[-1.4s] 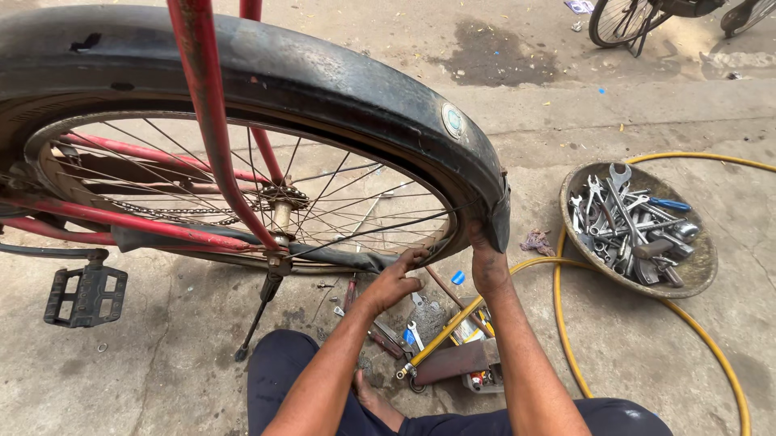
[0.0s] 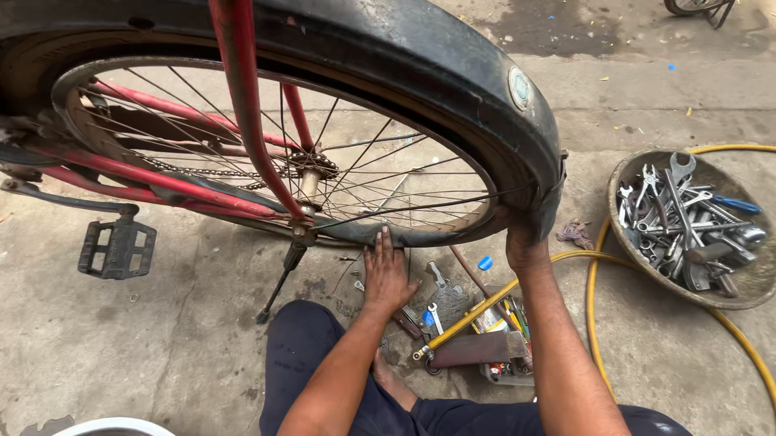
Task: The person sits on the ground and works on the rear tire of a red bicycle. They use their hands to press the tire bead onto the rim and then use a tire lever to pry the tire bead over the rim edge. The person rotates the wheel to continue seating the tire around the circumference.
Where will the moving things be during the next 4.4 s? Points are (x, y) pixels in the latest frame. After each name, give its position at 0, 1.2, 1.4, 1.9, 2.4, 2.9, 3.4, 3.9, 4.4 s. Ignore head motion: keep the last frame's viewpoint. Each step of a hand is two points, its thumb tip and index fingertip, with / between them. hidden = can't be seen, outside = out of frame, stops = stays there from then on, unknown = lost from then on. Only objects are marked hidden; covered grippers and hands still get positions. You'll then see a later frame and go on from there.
rear bicycle wheel with black tire: (308, 176) (296, 175) (304, 168) (311, 159) (304, 165) (301, 170) (300, 170) (312, 171) (312, 171)
dark gray rubber inner tube: (358, 234) (353, 240) (355, 236) (364, 229) (348, 230) (354, 234) (353, 237) (355, 243) (328, 244)
left hand: (415, 283)/(395, 247) (436, 270)/(418, 245) (438, 260)/(425, 239) (439, 266)/(425, 235) (436, 264)/(420, 247) (437, 271)/(422, 239) (440, 269)/(426, 244) (364, 271)/(364, 264) (256, 208)/(247, 208)
right hand: (497, 214)/(511, 174) (479, 212)/(502, 184) (486, 202)/(509, 169) (471, 190)/(478, 170) outside (529, 113)/(491, 119) (554, 113)/(505, 130) (570, 124)/(535, 135) (565, 115)/(537, 124)

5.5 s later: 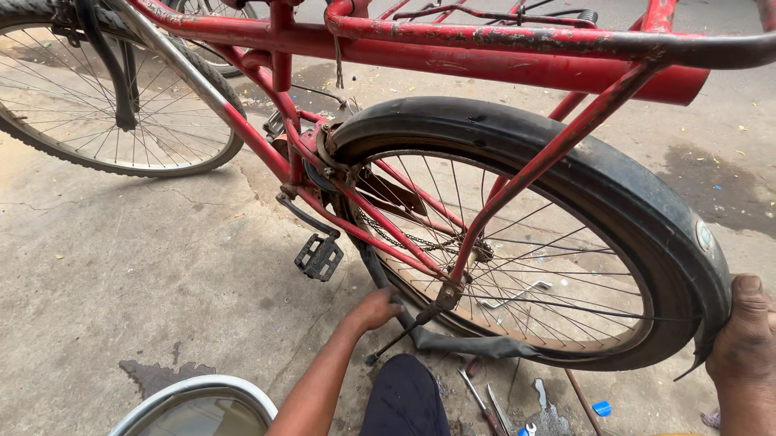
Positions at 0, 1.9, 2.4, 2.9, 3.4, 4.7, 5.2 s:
rear bicycle wheel with black tire: (475, 252) (466, 253) (478, 254) (476, 251) (474, 248) (461, 258) (459, 257)
dark gray rubber inner tube: (430, 339) (475, 366) (473, 368) (481, 359) (488, 353) (506, 346) (506, 345)
right hand: (754, 292)/(707, 292) (603, 344)/(649, 346) (608, 336)/(634, 347) unknown

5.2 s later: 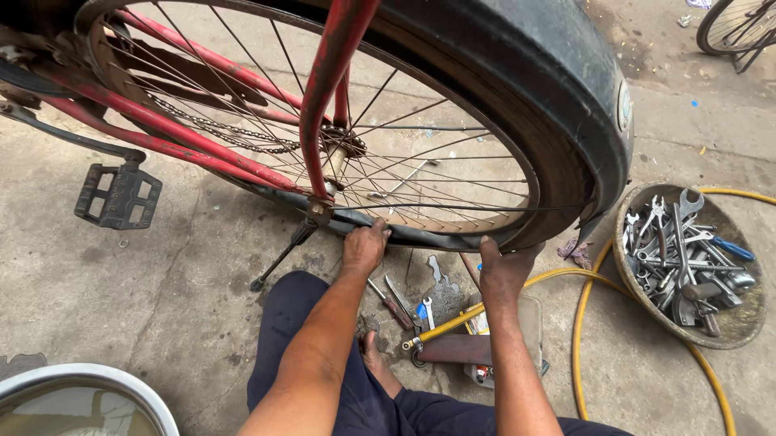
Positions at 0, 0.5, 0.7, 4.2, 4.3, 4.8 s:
dark gray rubber inner tube: (400, 235) (359, 229) (364, 230) (398, 241) (403, 241) (393, 232)
left hand: (392, 232)/(383, 223) (414, 259)/(407, 244) (423, 263)/(422, 243) unknown
right hand: (488, 237)/(529, 221) (488, 236)/(529, 219) (488, 233)/(527, 219) (494, 220)/(547, 204) (494, 221)/(548, 204) (497, 226)/(554, 211)

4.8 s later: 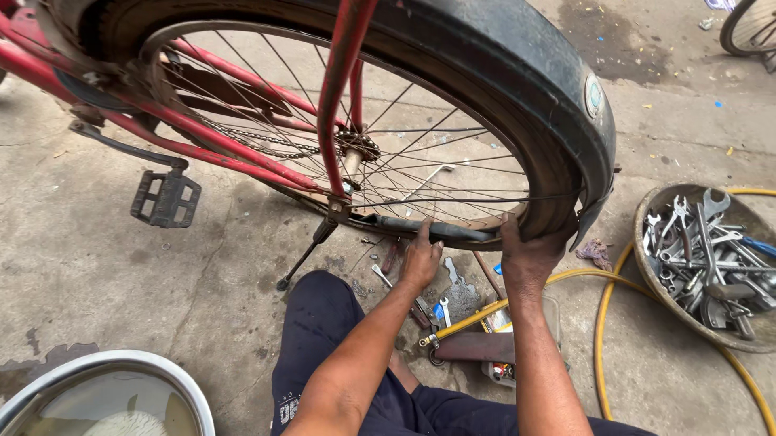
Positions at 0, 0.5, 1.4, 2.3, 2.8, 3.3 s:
rear bicycle wheel with black tire: (353, 153) (354, 153) (353, 158) (368, 158) (359, 161) (361, 161)
dark gray rubber inner tube: (410, 228) (410, 233) (368, 228) hidden hidden hidden
left hand: (442, 242)/(428, 211) (451, 248)/(439, 245) (421, 255)/(413, 240) (512, 215)/(512, 190) (524, 188)/(523, 179) (484, 250)/(477, 218)
right hand: (506, 217)/(562, 201) (507, 222)/(565, 206) (511, 224)/(563, 207) (507, 219)/(523, 202) (514, 206)/(517, 195) (500, 224)/(519, 189)

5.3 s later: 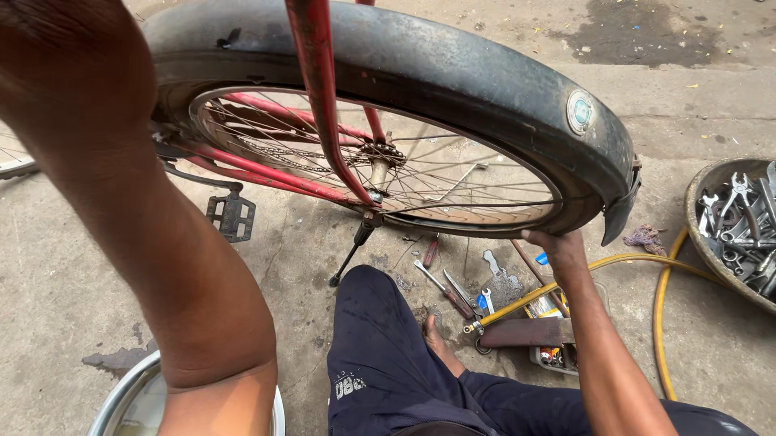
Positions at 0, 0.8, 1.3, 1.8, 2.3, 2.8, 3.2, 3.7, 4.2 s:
rear bicycle wheel with black tire: (380, 163) (393, 150) (401, 146) (407, 151) (389, 145) (388, 145) (391, 147) (454, 156) (398, 148)
red-handled screwdriver-style tire lever: (445, 291) (445, 291) (445, 291) (445, 291) (442, 285) (447, 296) (487, 242) (520, 218) (511, 188)
right hand: (525, 232)/(531, 213) (527, 180)/(588, 162) (532, 178)/(559, 164) (520, 229)/(558, 211) (451, 309)/(454, 296) (456, 306)/(456, 302) (484, 277)/(476, 250) (488, 222)/(483, 221) (476, 191)/(480, 190)

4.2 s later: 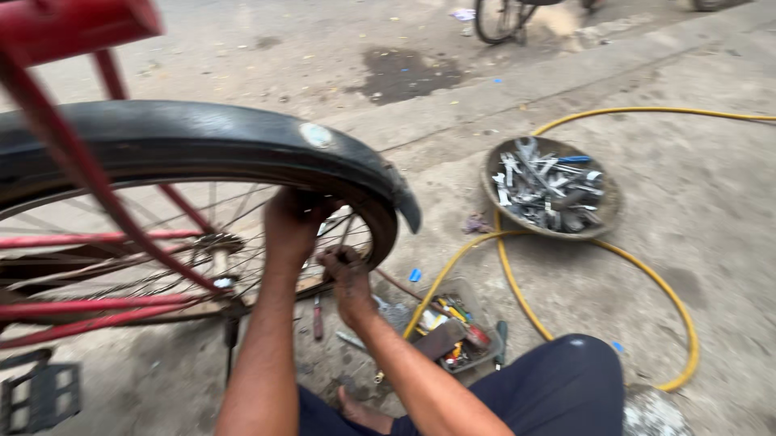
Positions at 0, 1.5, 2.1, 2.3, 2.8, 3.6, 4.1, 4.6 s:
rear bicycle wheel with black tire: (219, 252) (210, 257) (209, 253) (205, 254) (207, 254) (318, 230) (256, 245) (222, 250)
red-handled screwdriver-style tire lever: (341, 245) (328, 264) (375, 266) (413, 226) (383, 257) (377, 292) (349, 264) (364, 280)
left hand: (335, 200)/(323, 187) (349, 194)/(328, 181) (356, 190)/(332, 183) (357, 186)/(336, 181) (365, 183)/(336, 182) (358, 201)/(336, 177) (356, 193)/(333, 184) (364, 190)/(337, 185)
right hand: (323, 253)/(326, 251) (331, 261)/(322, 258) (388, 266)/(382, 269) (438, 228)/(439, 222) (407, 262)/(401, 272) (353, 314)/(344, 314) (317, 263)/(320, 268) (366, 282)/(364, 270)

